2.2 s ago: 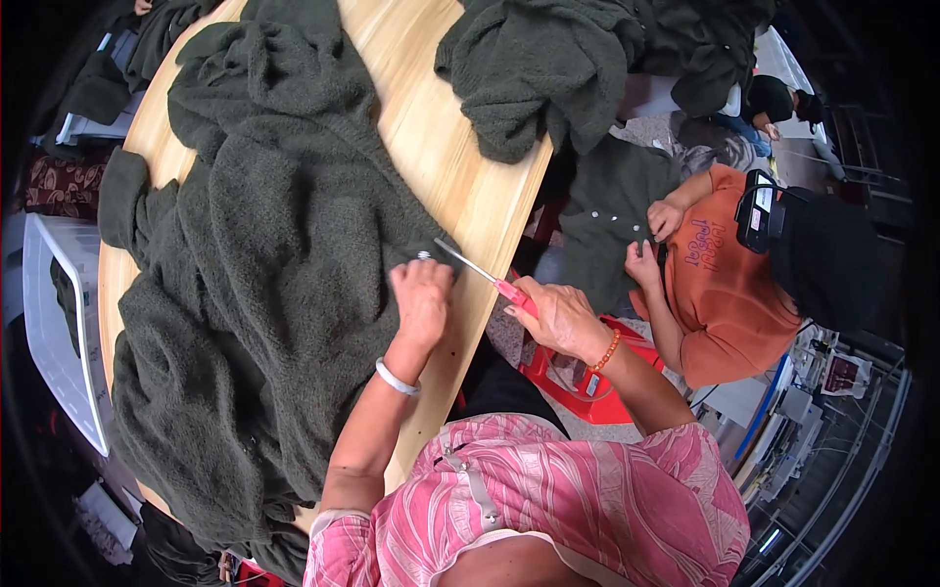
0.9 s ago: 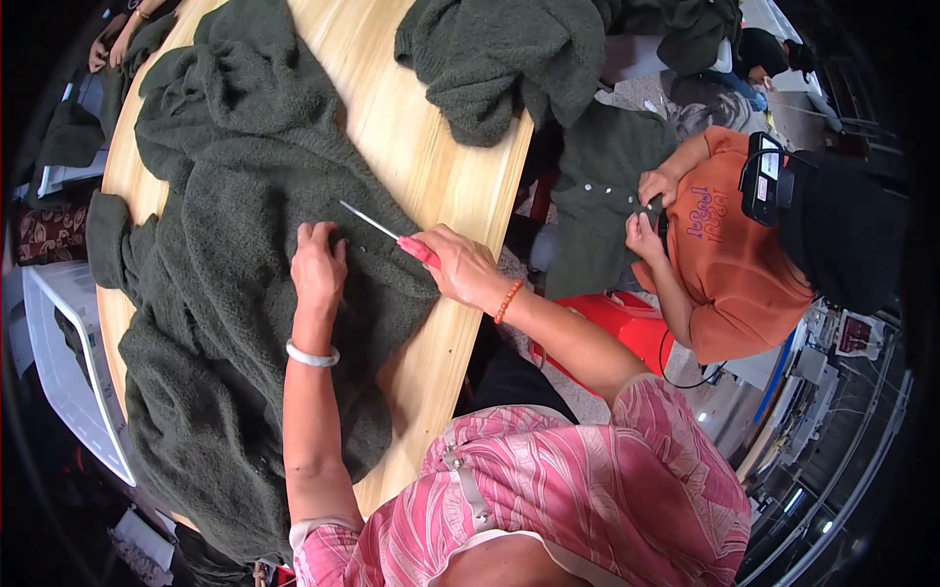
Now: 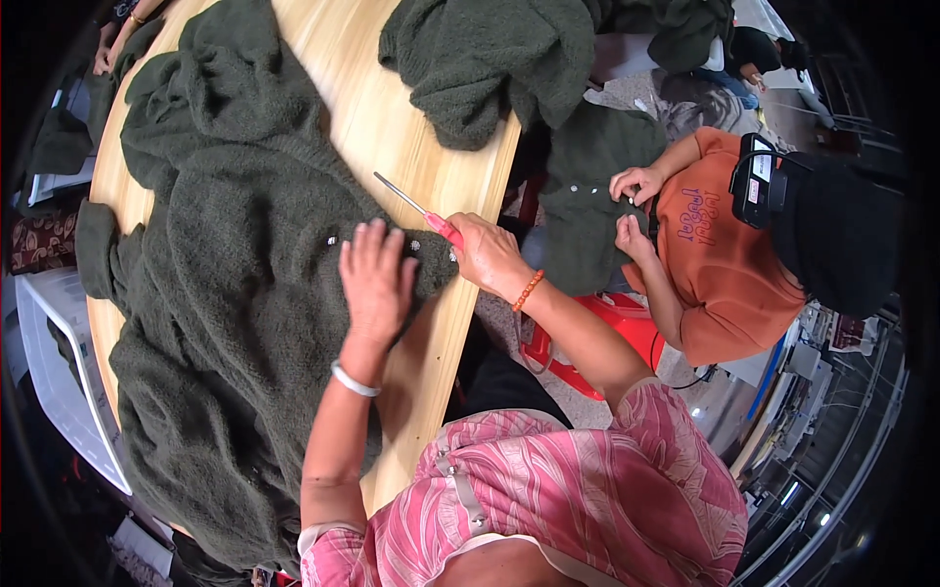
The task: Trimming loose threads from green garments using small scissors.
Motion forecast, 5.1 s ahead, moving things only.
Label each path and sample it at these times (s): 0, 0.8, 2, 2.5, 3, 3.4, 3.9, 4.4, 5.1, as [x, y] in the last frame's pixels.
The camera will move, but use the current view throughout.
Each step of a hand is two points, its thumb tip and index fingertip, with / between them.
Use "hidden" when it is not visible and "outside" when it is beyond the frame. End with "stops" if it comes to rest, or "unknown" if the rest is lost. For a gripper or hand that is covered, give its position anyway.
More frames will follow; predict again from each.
small red-handled scissors: [425, 214] [485, 282] [474, 306] [424, 292] [471, 334] [404, 256] [306, 144] [439, 105] [459, 295]
dark green buttoned cardigan: [258, 238] [230, 226] [230, 226] [230, 226] [261, 325] [299, 347] [306, 251] [342, 232] [331, 269]
left hand: [402, 260]/[392, 231] [429, 276]/[423, 240] [421, 282]/[411, 248] [429, 287]/[412, 251] [425, 370]/[417, 368] [391, 348]/[378, 332] [355, 296]/[343, 290] [421, 254]/[382, 228] [371, 249]/[363, 229]
right hand: [462, 245]/[458, 232] [512, 305]/[523, 295] [498, 326]/[509, 317] [454, 313]/[457, 309] [490, 353]/[497, 337] [430, 292]/[445, 273] [346, 174]/[347, 158] [452, 147]/[459, 126] [477, 327]/[491, 310]

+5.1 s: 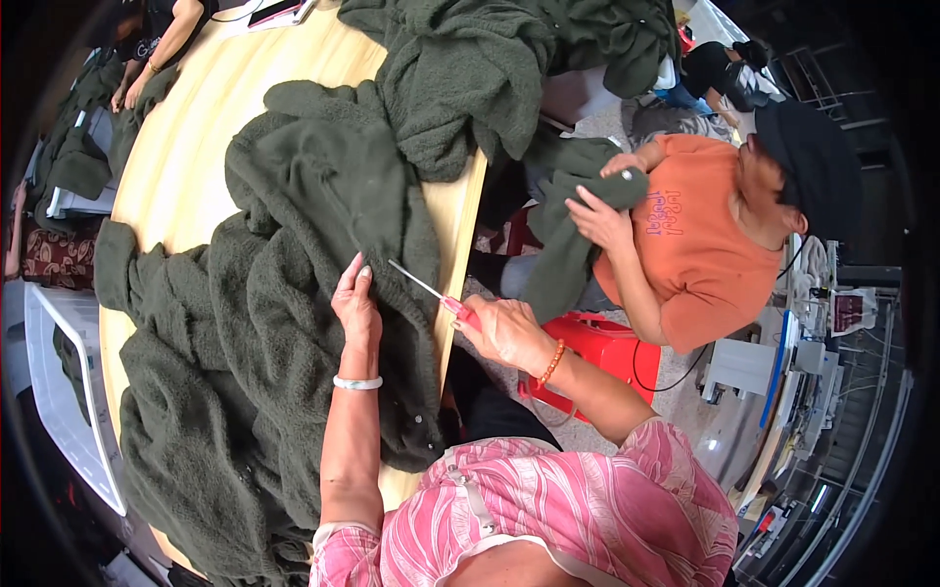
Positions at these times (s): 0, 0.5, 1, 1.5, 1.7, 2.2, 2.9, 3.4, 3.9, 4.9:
small red-handled scissors: [442, 299] [438, 302] [424, 265] [425, 253] [412, 234] [426, 283] [424, 417] outside [446, 206] [318, 440]
dark green buttoned cardigan: [331, 271] [329, 268] [322, 260] [325, 258] [320, 260] [324, 268] [321, 269] [443, 15] [447, 39] [447, 39]
dark green buttoned cardigan: [188, 418] [188, 418] [188, 418] [188, 418] [188, 418] [188, 418] [188, 418] [188, 418] [219, 408] [239, 397]
left hand: [367, 269]/[360, 253] [352, 275]/[349, 259] [367, 239]/[367, 235] [349, 210]/[346, 203] [350, 203]/[349, 199] [350, 252]/[345, 247] [339, 349]/[333, 347] [444, 217]/[442, 201] [291, 411]/[269, 402] [228, 526]/[221, 511]
right hand: [459, 327]/[472, 313] [459, 325]/[467, 310] [448, 289]/[460, 278] [442, 277]/[450, 262] [431, 260]/[443, 247] [450, 309]/[462, 296] [453, 413]/[451, 398] outside [452, 230]/[447, 200] [346, 458]/[325, 430]

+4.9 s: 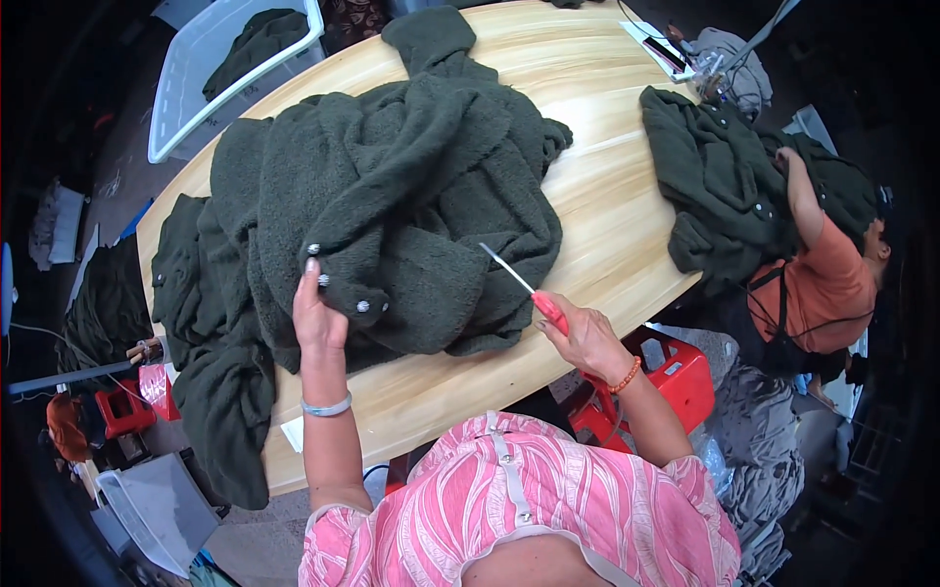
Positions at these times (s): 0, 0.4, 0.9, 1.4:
small red-handled scissors: [533, 293] [487, 294] [502, 314] [490, 343]
left hand: [312, 262]/[322, 246] [415, 263]/[416, 250] [422, 284]/[426, 275] [422, 281]/[430, 268]
right hand: [542, 326]/[545, 293] [505, 332]/[508, 303] [521, 348]/[522, 320] [516, 367]/[520, 348]

